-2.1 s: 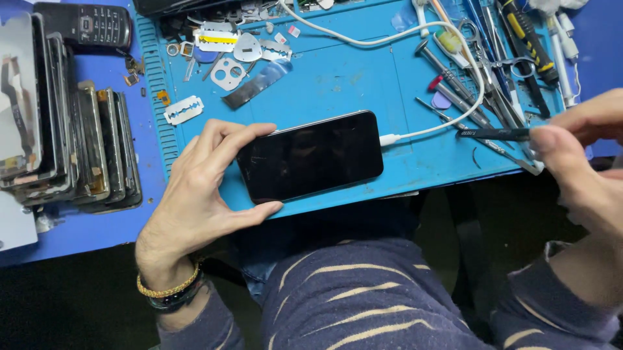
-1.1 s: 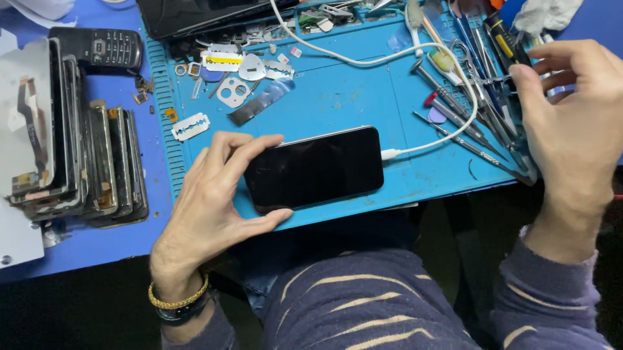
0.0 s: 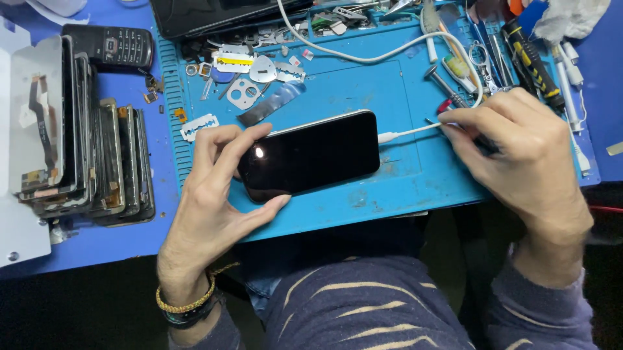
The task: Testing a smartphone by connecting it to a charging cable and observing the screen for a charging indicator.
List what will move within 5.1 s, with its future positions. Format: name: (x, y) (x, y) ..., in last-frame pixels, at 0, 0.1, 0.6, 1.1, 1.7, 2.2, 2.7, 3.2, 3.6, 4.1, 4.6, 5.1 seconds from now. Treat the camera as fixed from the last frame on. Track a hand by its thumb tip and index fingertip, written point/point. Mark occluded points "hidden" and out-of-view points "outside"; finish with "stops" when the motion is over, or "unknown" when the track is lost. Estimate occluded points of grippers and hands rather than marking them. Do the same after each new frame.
black smartphone with cracked screen: (310, 156) (309, 155) (299, 162) (296, 162) (301, 160) (300, 161) (296, 159) (296, 161) stops
left hand: (283, 201)/(264, 127) (282, 201)/(264, 127) (274, 208)/(249, 131) (270, 209)/(243, 131) (276, 209)/(249, 129) (276, 208)/(249, 132) (274, 206)/(246, 136) (274, 207)/(240, 136) (274, 209)/(244, 139) (274, 209)/(244, 142) stops
right hand: (447, 131)/(449, 117) (446, 131)/(447, 117) (356, 177)/(377, 89) (351, 182)/(352, 103) (353, 183)/(355, 106) (355, 179)/(356, 107) (347, 179)/(347, 107) (346, 180)/(349, 109) (347, 179)/(350, 113) stops

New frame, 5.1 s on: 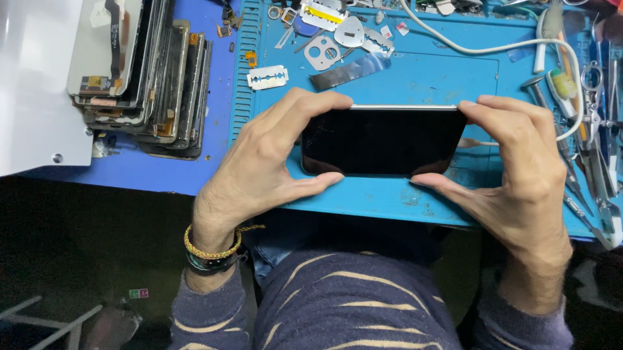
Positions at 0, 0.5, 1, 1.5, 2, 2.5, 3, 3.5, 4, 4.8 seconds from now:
left hand: (336, 178)/(342, 102) (336, 178)/(341, 102) (335, 178)/(340, 99) (338, 177)/(331, 79) (338, 178)/(333, 74) (341, 176)/(339, 74) (341, 177)/(347, 86) (341, 176)/(350, 91) (340, 174)/(348, 91) (337, 169)/(344, 90)

